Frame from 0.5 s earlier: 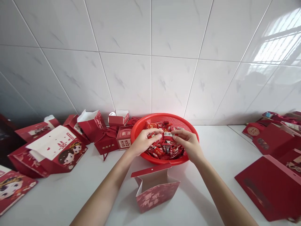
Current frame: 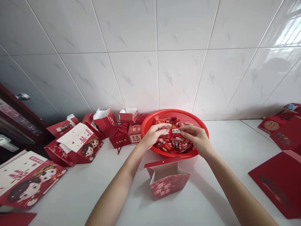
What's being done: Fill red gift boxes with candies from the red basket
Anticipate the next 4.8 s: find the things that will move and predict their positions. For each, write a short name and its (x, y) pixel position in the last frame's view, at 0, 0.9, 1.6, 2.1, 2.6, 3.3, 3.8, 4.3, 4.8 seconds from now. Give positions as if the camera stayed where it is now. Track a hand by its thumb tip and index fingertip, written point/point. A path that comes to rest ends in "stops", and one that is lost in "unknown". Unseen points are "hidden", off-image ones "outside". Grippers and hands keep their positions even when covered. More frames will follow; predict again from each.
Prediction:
bunch of red wrapped candies with white label: (176, 130) (176, 130) (176, 130) (175, 130) (175, 130) (175, 133) (176, 136) stops
left hand: (168, 133)/(173, 127) (170, 134)/(170, 124) (172, 133)/(170, 127) (171, 136)/(170, 128) (169, 129)/(167, 125) (171, 135)/(172, 127) (172, 138)/(174, 129) (173, 137)/(173, 129) (176, 135)/(170, 140)
right hand: (179, 132)/(178, 130) (181, 132)/(179, 129) (180, 132)/(179, 130) (179, 132)/(179, 130) (180, 130)/(181, 131) (178, 129)/(181, 137) (177, 131)/(176, 134) (177, 131)/(180, 137) (179, 130)/(180, 135)

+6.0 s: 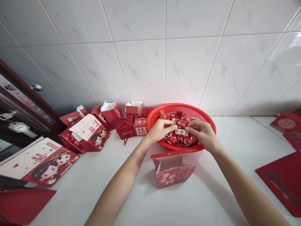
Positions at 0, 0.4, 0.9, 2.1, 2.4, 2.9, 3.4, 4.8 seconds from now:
bunch of red wrapped candies with white label: (181, 128) (176, 120) (174, 118) (175, 118) (175, 118) (173, 116) (165, 110) (167, 111)
left hand: (182, 126)/(176, 130) (174, 118)/(169, 124) (172, 116)/(169, 121) (172, 115)/(169, 121) (172, 115)/(169, 120) (170, 114)/(168, 119) (163, 110)/(160, 116) (164, 110)/(162, 116)
right hand: (183, 127)/(187, 131) (194, 118)/(192, 120) (185, 134)/(182, 128) (186, 137)/(177, 128) (185, 122)/(183, 125) (190, 117)/(189, 120) (188, 118)/(189, 121) (170, 124)/(171, 128)

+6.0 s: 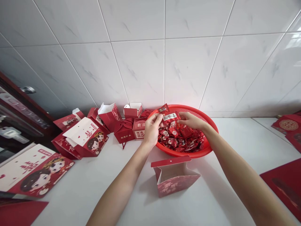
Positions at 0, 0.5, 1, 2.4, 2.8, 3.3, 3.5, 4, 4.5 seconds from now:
red snack packet with yellow print: (186, 132) (186, 132) (186, 132) (173, 132) (170, 134) (169, 138) stops
right hand: (175, 123)/(177, 123) (180, 113)/(182, 118) (189, 127)/(194, 125) (174, 133)/(180, 136) (175, 127)/(178, 131) (189, 127)/(191, 127) (191, 136)/(195, 131) (187, 134)/(187, 129) (186, 133)/(185, 129)

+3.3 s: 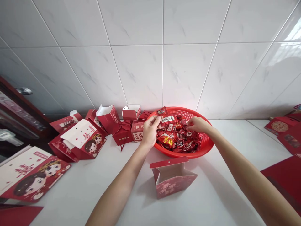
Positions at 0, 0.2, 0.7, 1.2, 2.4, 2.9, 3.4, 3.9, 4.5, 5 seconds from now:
right hand: (186, 129)/(189, 128) (188, 138)/(192, 132) (184, 135)/(184, 130) (184, 134)/(183, 131) (183, 134)/(184, 130) (182, 132)/(182, 130) (188, 126)/(186, 125) (186, 135)/(189, 133) (181, 124)/(183, 125) (187, 139)/(186, 137)

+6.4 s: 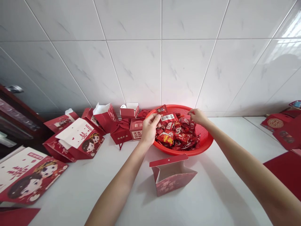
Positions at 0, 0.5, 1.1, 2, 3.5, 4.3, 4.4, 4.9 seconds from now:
bunch of red wrapped candies with white label: (166, 115) (166, 114) (166, 115) (166, 115) (165, 115) (162, 112) stops

